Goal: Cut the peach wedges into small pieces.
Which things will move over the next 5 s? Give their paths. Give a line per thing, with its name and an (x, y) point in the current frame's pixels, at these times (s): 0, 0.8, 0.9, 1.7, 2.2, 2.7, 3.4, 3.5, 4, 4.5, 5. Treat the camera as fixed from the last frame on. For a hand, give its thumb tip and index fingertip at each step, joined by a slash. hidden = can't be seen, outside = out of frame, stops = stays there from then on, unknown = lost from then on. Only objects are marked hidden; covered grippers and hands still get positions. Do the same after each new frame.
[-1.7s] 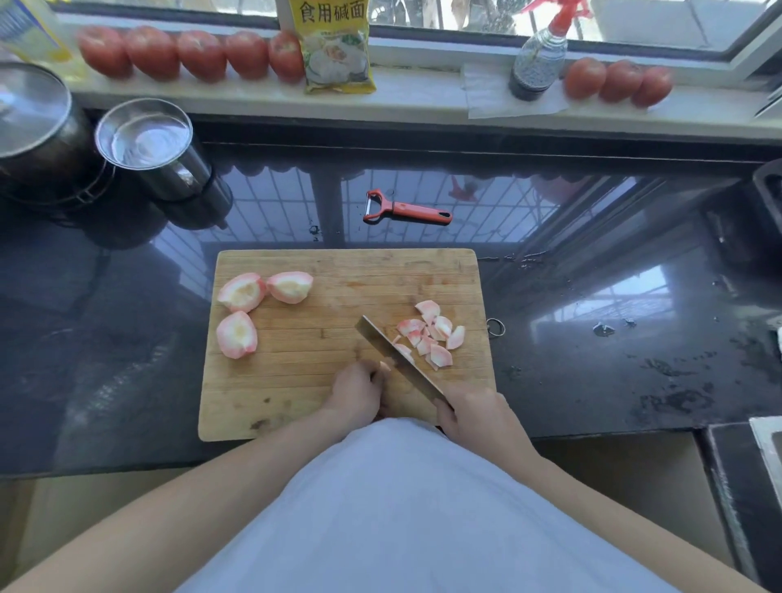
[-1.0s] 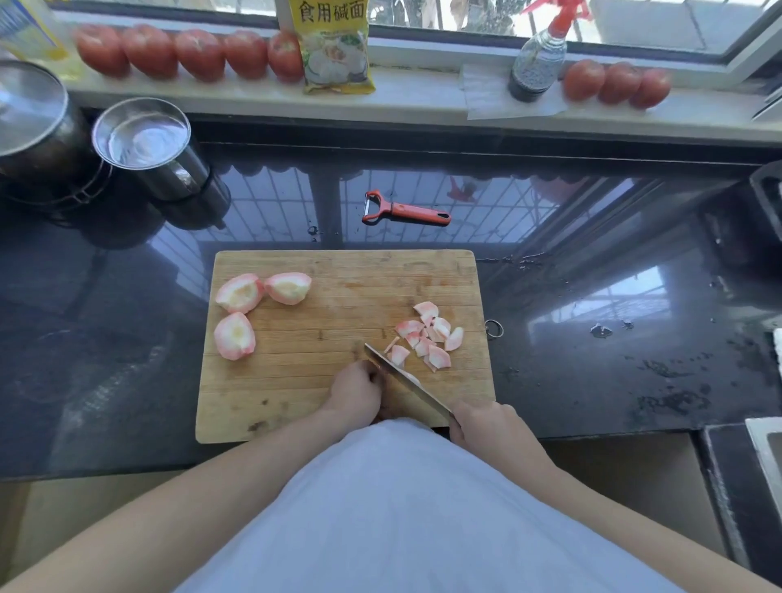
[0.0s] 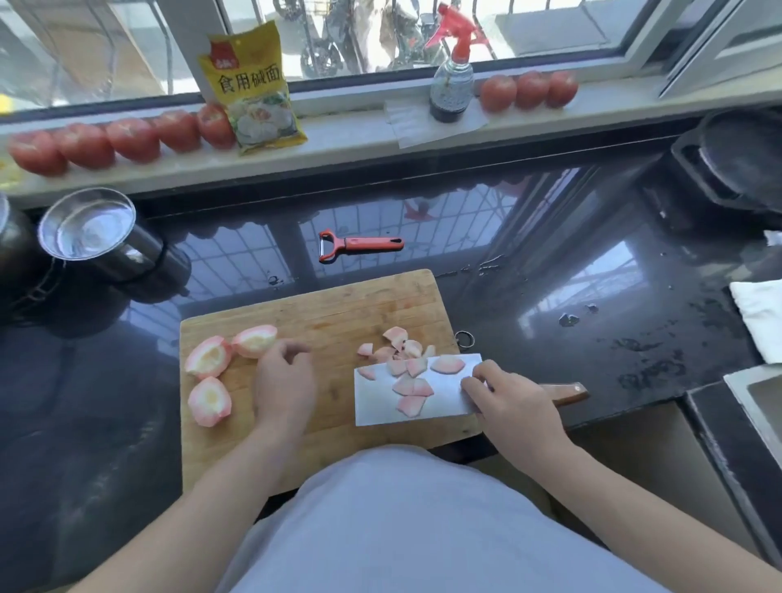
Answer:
steel cleaver with wooden handle: (437, 389) (443, 397) (445, 401) (440, 413) (400, 394) (392, 393) (350, 415) (351, 416) (342, 416) (343, 413) (408, 369)
pile of small peach slices: (409, 368) (426, 357) (428, 356) (394, 364) stops
pink and white peach wedge: (254, 340) (254, 340) (254, 340) (254, 340) (264, 337) (320, 408) (319, 408) (318, 408) (320, 406) (315, 408) (330, 395)
left hand: (295, 360)/(311, 350) (425, 365)/(434, 344) (422, 355)/(429, 341) (374, 286)/(369, 298) (262, 355)/(269, 324) (329, 430)/(320, 390) (315, 407)/(307, 408) (317, 404)/(305, 408) (321, 403)/(307, 409) (276, 408)/(273, 403) (320, 401)/(336, 381)
right hand: (500, 396)/(484, 395) (504, 401)/(487, 410) (512, 406)/(492, 413) (499, 443)/(485, 433) (434, 425)/(441, 443) (432, 429)/(441, 440) (409, 446)/(410, 448) (414, 455)/(407, 443) (387, 432)/(389, 432) (380, 428)/(393, 436) (444, 405)/(443, 415)

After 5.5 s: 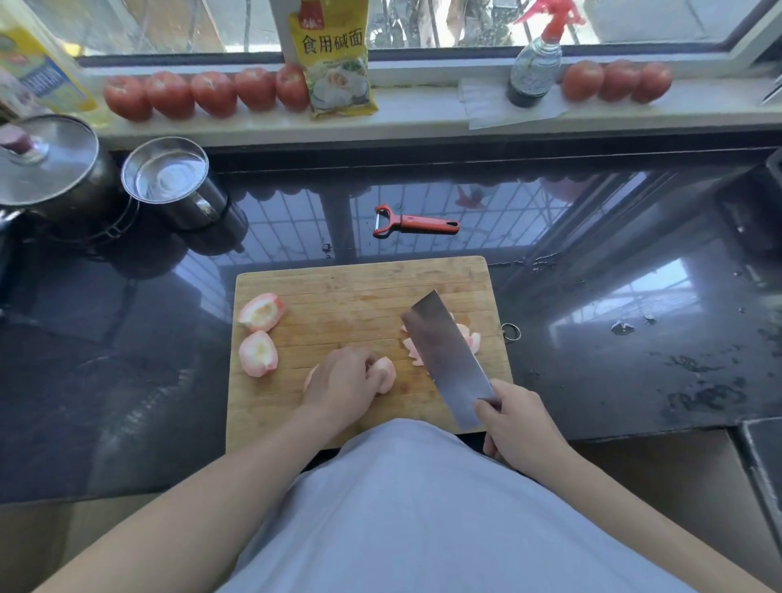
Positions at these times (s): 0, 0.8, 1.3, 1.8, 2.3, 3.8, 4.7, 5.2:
steel cleaver with wooden handle: (457, 367) (442, 378) (423, 392) (427, 391) (402, 371) (432, 393) (405, 375) (433, 397)
left hand: (377, 364)/(378, 367) (377, 363)/(376, 372) (388, 371)/(380, 379) (391, 369)/(377, 376) (394, 367)/(382, 375) (392, 371)/(381, 382) (397, 374)/(383, 380) (392, 373)/(380, 386)
right hand: (489, 406)/(492, 417) (475, 411)/(486, 425) (475, 438)/(477, 431) (474, 427)/(479, 435) (440, 402)/(438, 401) (476, 428)/(480, 435) (446, 406)/(444, 405) (480, 430)/(477, 431)

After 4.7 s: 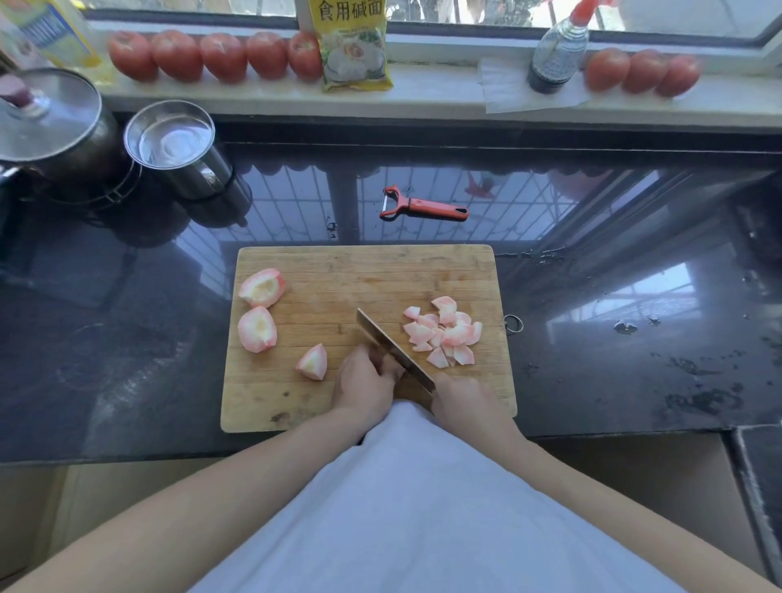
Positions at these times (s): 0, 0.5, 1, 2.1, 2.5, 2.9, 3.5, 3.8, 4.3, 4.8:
steel cleaver with wooden handle: (404, 359) (431, 383) (437, 391) (439, 394) (399, 354) (430, 385) (433, 391) (397, 362) (429, 378) (437, 383)
right hand: (443, 392)/(441, 392) (476, 418)/(473, 419) (485, 428)/(483, 431) (485, 429)/(480, 427) (438, 383)/(431, 383) (475, 419)/(474, 422) (477, 424)/(478, 422) (435, 389)/(432, 388) (474, 411)/(478, 420) (484, 420)/(487, 426)

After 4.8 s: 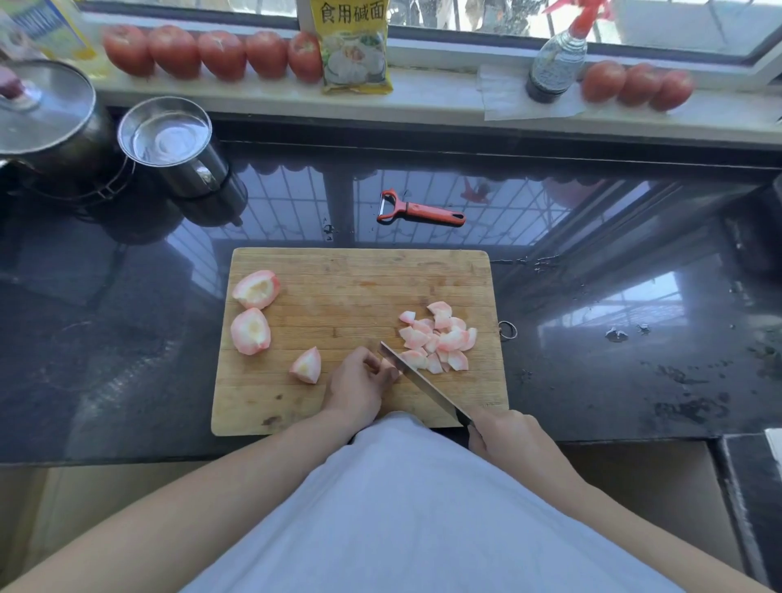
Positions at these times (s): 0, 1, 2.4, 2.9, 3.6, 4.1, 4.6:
steel cleaver with wooden handle: (431, 389) (426, 387) (414, 382) (424, 378) (396, 364) (416, 382) (407, 379)
left hand: (397, 362)/(381, 372) (389, 361)/(377, 380) (382, 374)/(386, 393) (379, 375)/(380, 385) (387, 370)/(389, 386) (382, 372)/(380, 384) (377, 377)/(381, 376)
right hand: (478, 427)/(481, 433) (475, 425)/(480, 434) (469, 439)/(475, 428) (472, 406)/(488, 421) (435, 387)/(434, 385) (471, 441)/(479, 425) (450, 401)/(457, 416)

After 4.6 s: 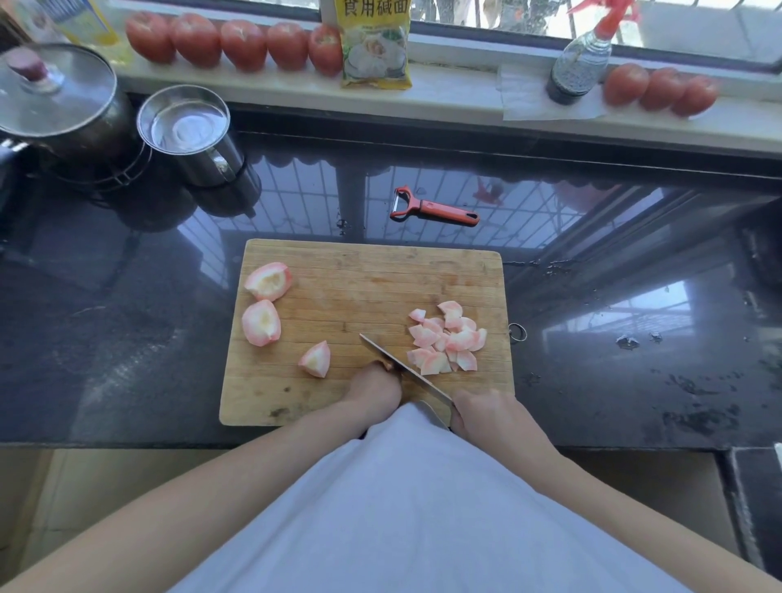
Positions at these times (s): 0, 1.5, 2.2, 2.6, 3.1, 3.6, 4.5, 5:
steel cleaver with wooden handle: (417, 377) (457, 368) (455, 380) (451, 378) (457, 382) (438, 363) (393, 369) (401, 365)
triangular peach chunk: (316, 359) (316, 359) (316, 359) (316, 359) (320, 359) (324, 358) (365, 358) (367, 356)
left hand: (385, 373)/(389, 373) (435, 377)/(461, 364) (427, 353)/(457, 342) (313, 316)/(320, 307) (402, 333)/(425, 333) (326, 352)/(317, 336) (367, 350)/(356, 353) (360, 349)/(351, 346)
right hand: (459, 401)/(466, 416) (508, 398)/(491, 388) (501, 410)/(490, 405) (506, 426)/(501, 406) (521, 425)/(502, 410) (468, 402)/(462, 387) (431, 397)/(433, 404) (437, 398)/(444, 410)

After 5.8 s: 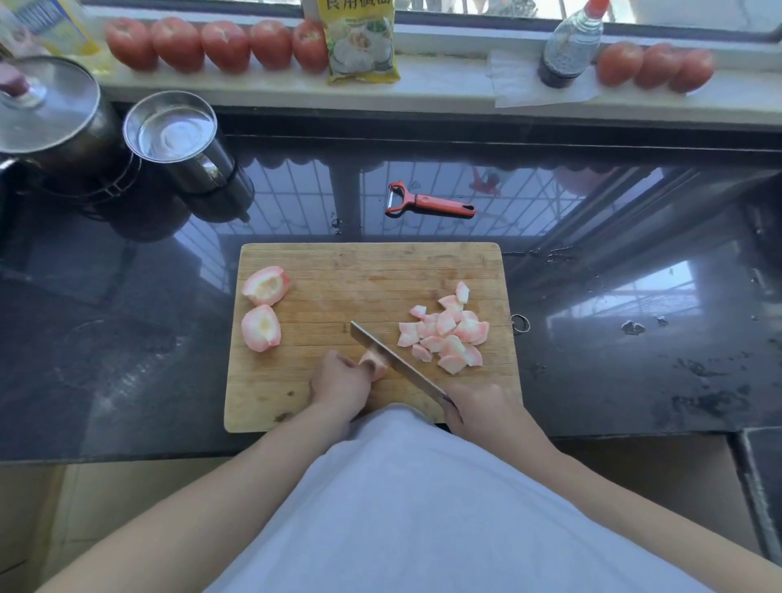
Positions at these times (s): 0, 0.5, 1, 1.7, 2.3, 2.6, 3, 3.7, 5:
steel cleaver with wooden handle: (409, 372) (412, 383) (408, 380) (414, 378) (384, 358) (411, 379) (392, 371) (419, 376) (406, 363)
left hand: (386, 357)/(361, 366) (390, 362)/(367, 368) (381, 361)/(365, 368) (373, 361)/(361, 369) (382, 359)/(362, 368) (373, 361)/(358, 373) (378, 357)/(361, 371) (376, 355)/(367, 368) (368, 354)/(362, 372)
right hand: (448, 394)/(462, 412) (457, 414)/(463, 425) (452, 418)/(467, 426) (456, 407)/(463, 416) (424, 390)/(428, 394) (456, 407)/(455, 408) (433, 395)/(439, 401) (461, 409)/(460, 410) (444, 395)/(441, 395)

